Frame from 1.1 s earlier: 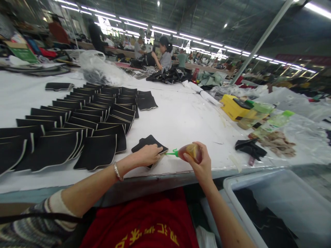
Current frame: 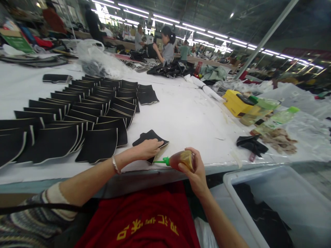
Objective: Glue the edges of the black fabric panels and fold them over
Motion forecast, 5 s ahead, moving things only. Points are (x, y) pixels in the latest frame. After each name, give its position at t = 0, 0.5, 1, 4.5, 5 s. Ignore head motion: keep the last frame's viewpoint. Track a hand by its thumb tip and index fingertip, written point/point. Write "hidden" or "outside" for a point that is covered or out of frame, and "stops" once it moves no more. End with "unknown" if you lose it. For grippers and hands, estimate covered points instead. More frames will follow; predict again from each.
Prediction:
glue squeeze bottle with green nozzle: (182, 161) (187, 157) (190, 152) (221, 117) (221, 117)
black fabric panel: (151, 141) (151, 140) (151, 140) (149, 100) (149, 100)
smartphone in black case: hidden hidden hidden (244, 83) (218, 93)
right hand: (181, 161)/(188, 149) (182, 160)/(190, 148) (187, 154)/(195, 143) (241, 86)/(246, 85) (231, 88)/(211, 88)

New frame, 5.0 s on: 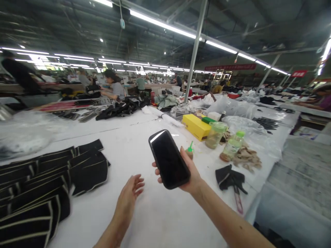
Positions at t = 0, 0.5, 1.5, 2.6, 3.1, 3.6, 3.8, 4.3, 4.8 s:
smartphone in black case: (169, 159) outside outside outside outside outside outside outside outside
left hand: (134, 176)/(140, 177) outside outside outside outside outside outside outside outside
right hand: (180, 147)/(158, 156) outside outside outside outside/(116, 240) (131, 236)/(122, 238) (129, 242)/(122, 244) outside/(120, 236) outside/(124, 228)

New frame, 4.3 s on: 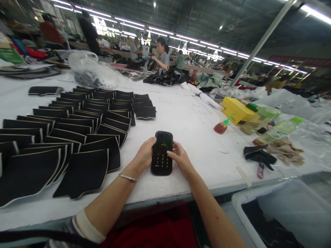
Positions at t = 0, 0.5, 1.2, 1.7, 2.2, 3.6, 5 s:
right hand: (168, 151)/(169, 141) (162, 153)/(170, 140) (161, 157)/(169, 138) (164, 155)/(168, 139) (167, 154)/(169, 140) (170, 156)/(170, 140) (172, 153)/(171, 141)

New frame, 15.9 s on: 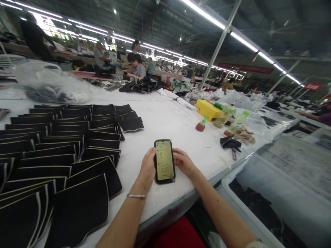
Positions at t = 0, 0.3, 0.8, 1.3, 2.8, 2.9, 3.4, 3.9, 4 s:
smartphone in black case: (164, 161) (164, 162) (164, 163) (163, 163) (161, 161) (160, 162) (160, 161) (164, 153) (167, 149)
right hand: (173, 154)/(171, 150) (173, 155)/(171, 151) (172, 155)/(169, 152) (171, 157)/(167, 152) (169, 160)/(165, 152) (169, 161)/(166, 152) (169, 160)/(165, 153) (175, 154)/(170, 155) (181, 150)/(176, 152)

